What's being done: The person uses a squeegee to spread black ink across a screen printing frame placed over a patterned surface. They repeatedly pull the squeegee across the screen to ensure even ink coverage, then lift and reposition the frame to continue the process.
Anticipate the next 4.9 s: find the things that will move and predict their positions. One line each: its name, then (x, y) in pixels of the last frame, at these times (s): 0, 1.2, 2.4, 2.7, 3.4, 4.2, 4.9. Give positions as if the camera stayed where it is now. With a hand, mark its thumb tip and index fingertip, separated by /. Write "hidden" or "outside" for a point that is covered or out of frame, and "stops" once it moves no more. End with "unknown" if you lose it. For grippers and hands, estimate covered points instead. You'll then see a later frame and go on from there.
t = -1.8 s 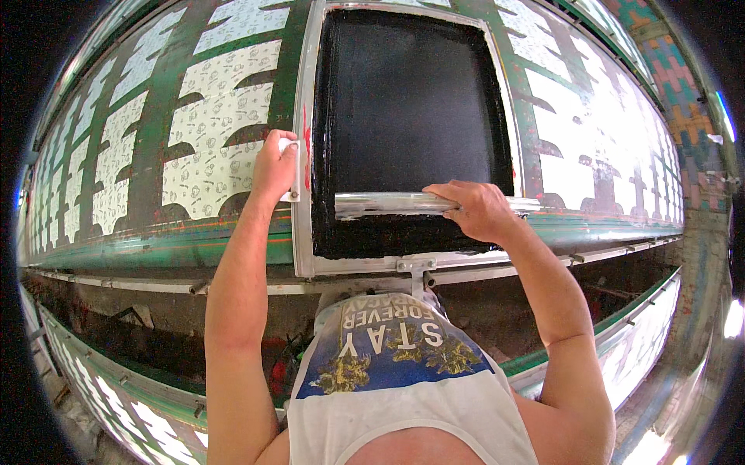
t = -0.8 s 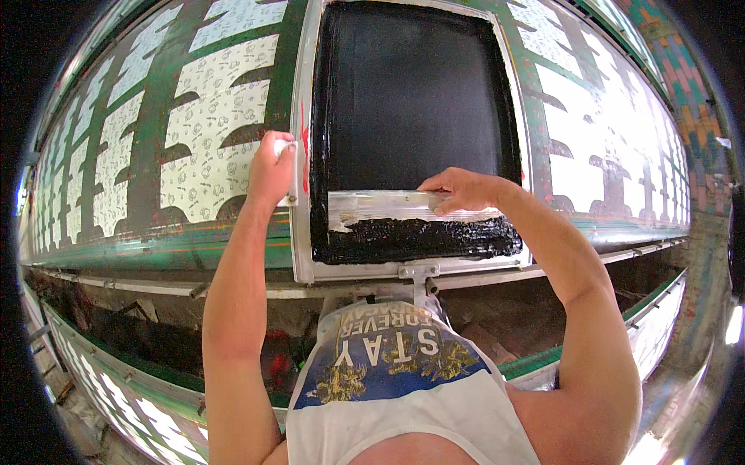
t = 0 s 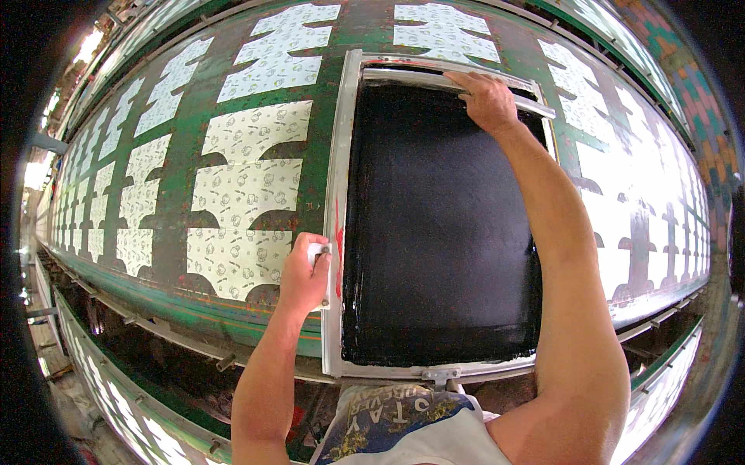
aluminum screen printing frame with black ink: (447, 215) (453, 224) (453, 216) (438, 203) (468, 223) (591, 226) (610, 231)
long metal squeegee: (460, 87) (472, 179) (439, 341) (442, 345) (444, 351) stops
left hand: (326, 256)/(322, 243) (325, 249)/(322, 238) (306, 224)/(303, 223) (298, 220)/(292, 222) (305, 221)/(301, 234) (492, 219)/(481, 231) (556, 237)/(542, 244)
right hand: (461, 94)/(446, 73) (493, 188)/(473, 175) (468, 373)/(454, 358) (535, 347)/(544, 327) (548, 329)/(545, 317) (615, 304)/(613, 296) (628, 306)/(627, 299)

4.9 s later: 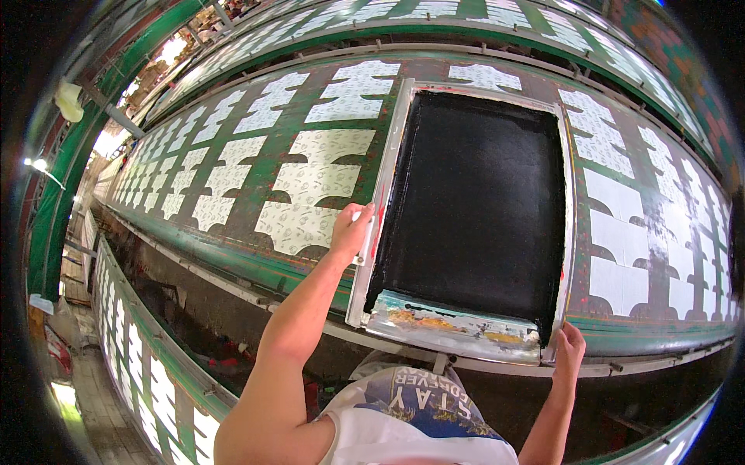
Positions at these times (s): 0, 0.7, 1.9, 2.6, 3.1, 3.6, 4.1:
aluminum screen printing frame with black ink: (475, 212) (463, 218) (475, 222) (471, 215) (473, 218) (470, 226) (474, 229)
long metal squeegee: (454, 329) (466, 328) (495, 250) (493, 132) (490, 160) (486, 265) (471, 333)
left hand: (369, 205)/(368, 216) (388, 214)/(378, 217) (377, 225)/(374, 219) (369, 231)/(370, 223) (368, 231)/(370, 225) (372, 223)/(372, 217) (374, 217)/(375, 211)
right hand: (559, 332)/(561, 324) (476, 361)/(469, 338) (492, 257)/(488, 243) (495, 130)/(484, 117) (495, 155)/(484, 147) (488, 259)/(475, 242) (470, 345)/(459, 320)

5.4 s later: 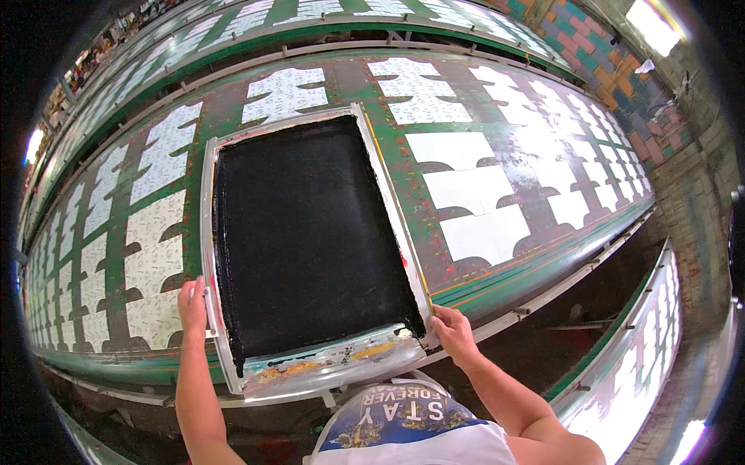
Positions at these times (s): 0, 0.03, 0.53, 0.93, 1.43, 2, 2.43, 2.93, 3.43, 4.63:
aluminum screen printing frame with black ink: (307, 242) (306, 241) (329, 227) (427, 198) (483, 196) (482, 194) (468, 200) stops
long metal squeegee: (334, 366) (334, 366) (334, 366) (334, 366) (334, 366) (334, 366) (478, 295) (498, 278) (492, 260) (467, 210)
left hand: (199, 277)/(203, 288) (199, 278)/(203, 288) (194, 264)/(202, 275) (290, 229)/(294, 239) (387, 223)/(387, 235) (393, 223)/(387, 230) (402, 221)/(387, 232) (389, 229)/(387, 225) (388, 232)/(386, 228) (388, 238)/(384, 233)
right hand: (431, 319)/(428, 309) (432, 318)/(429, 308) (456, 298)/(453, 292) (520, 265)/(516, 260) (553, 257)/(550, 250) (556, 257)/(554, 249) (531, 306)/(524, 294) (531, 279)/(520, 268) (519, 262)/(505, 248) (496, 211)/(483, 201)

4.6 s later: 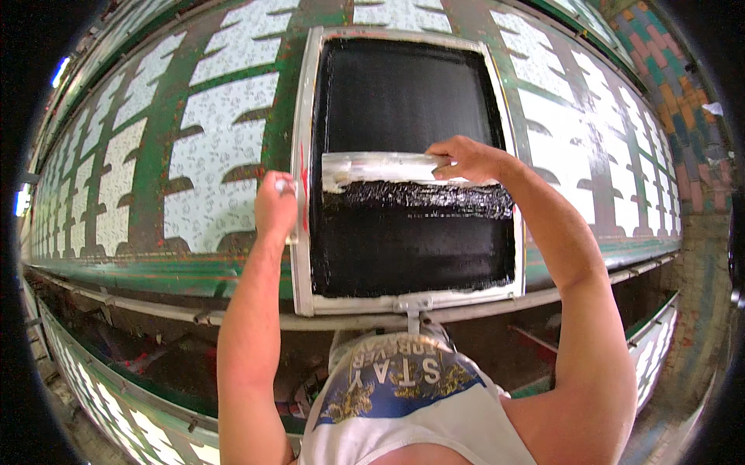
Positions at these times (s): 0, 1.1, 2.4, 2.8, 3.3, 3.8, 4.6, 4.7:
aluminum screen printing frame with black ink: (412, 160) (407, 152) (413, 169) (411, 163) (426, 158) (419, 158) (532, 156) (546, 159)
long metal squeegee: (417, 170) (415, 58) (419, 290) (422, 296) stops
left hand: (288, 185)/(286, 178) (286, 192)/(286, 189) (296, 172)/(290, 169) (282, 175)/(279, 172) (283, 170)/(267, 187) (275, 179)/(273, 190) (408, 143)/(405, 157) (437, 150)/(432, 163)
right hand: (435, 180)/(425, 163) (430, 60)/(419, 53) (439, 305)/(419, 281) (448, 318)/(439, 295) (508, 270)/(513, 253) (512, 270)/(513, 257) (581, 249)/(579, 243) (588, 249)/(586, 243)

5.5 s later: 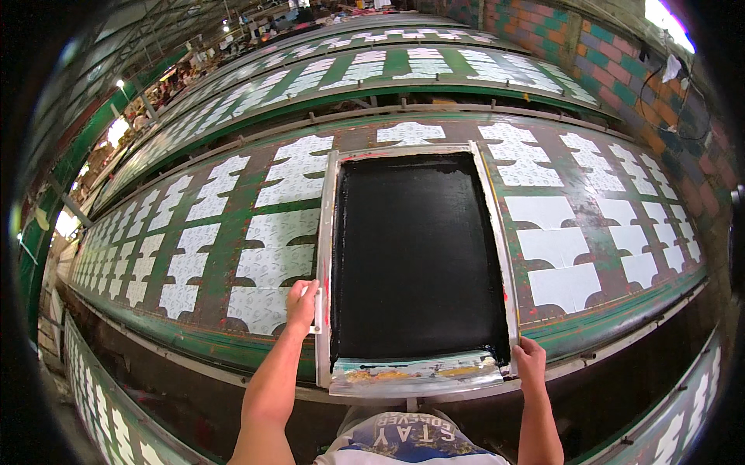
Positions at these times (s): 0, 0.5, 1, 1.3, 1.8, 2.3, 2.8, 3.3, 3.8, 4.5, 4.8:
aluminum screen printing frame with black ink: (418, 263) (417, 269) (414, 271) (413, 277) (414, 272) (413, 269) (411, 267) (413, 272) (413, 279) (420, 278) (427, 278)
long metal squeegee: (417, 375) (418, 374) (428, 362) (430, 370) (433, 305) (416, 200) (416, 188) (422, 245) (428, 346) (424, 378) (428, 376)
left hand: (314, 281)/(316, 289) (327, 283)/(324, 289) (338, 285)/(327, 287) (333, 285)/(325, 282) (327, 293)/(327, 289) (323, 300)/(322, 297) (321, 303)/(321, 299) (322, 299)/(322, 295) (327, 292)/(324, 287) (322, 288)/(316, 284) (319, 285)/(310, 289)
right hand: (514, 348)/(515, 338) (479, 371)/(484, 351) (446, 371)/(436, 356) (431, 374)/(422, 361) (440, 313)/(437, 303) (425, 200)/(419, 198) (425, 187)/(416, 183) (433, 243)/(419, 237) (440, 346)/(426, 335) (442, 396)/(425, 378) (514, 356)/(519, 334)

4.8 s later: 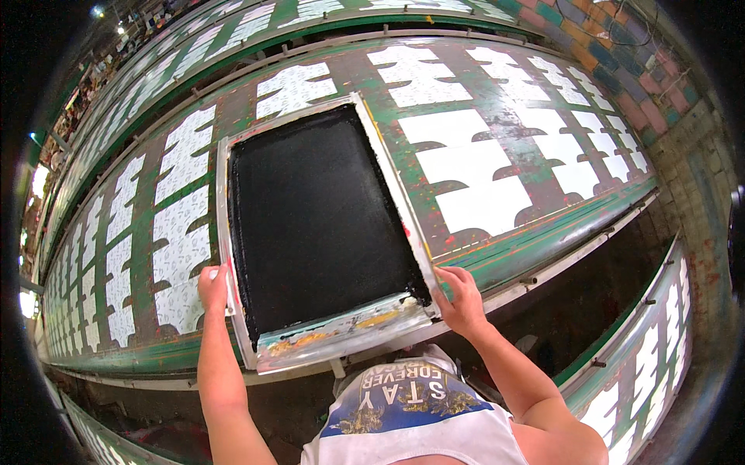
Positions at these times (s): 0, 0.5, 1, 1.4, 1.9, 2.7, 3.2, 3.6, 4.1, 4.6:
aluminum screen printing frame with black ink: (320, 228) (320, 223) (323, 215) (386, 179) (462, 173) (468, 175) stops
long metal squeegee: (345, 336) (345, 336) (345, 336) (345, 336) (345, 336) (345, 336) (508, 261) (516, 250) (513, 235) (454, 128)
left hand: (223, 264)/(218, 270) (220, 267)/(222, 273) (216, 262)/(219, 273) (259, 220)/(265, 231) (366, 208)/(365, 215) (400, 205)/(390, 213) (406, 204)/(393, 211) (397, 211)/(388, 208) (396, 216)/(389, 212) (393, 221)/(387, 220)
right hand: (436, 295)/(436, 269) (438, 295)/(438, 283) (452, 279)/(449, 275) (505, 243)/(501, 241) (556, 232)/(552, 228) (563, 233)/(563, 220) (541, 270)/(530, 257) (529, 249)/(513, 239) (522, 242)/(514, 232) (466, 126)/(454, 120)

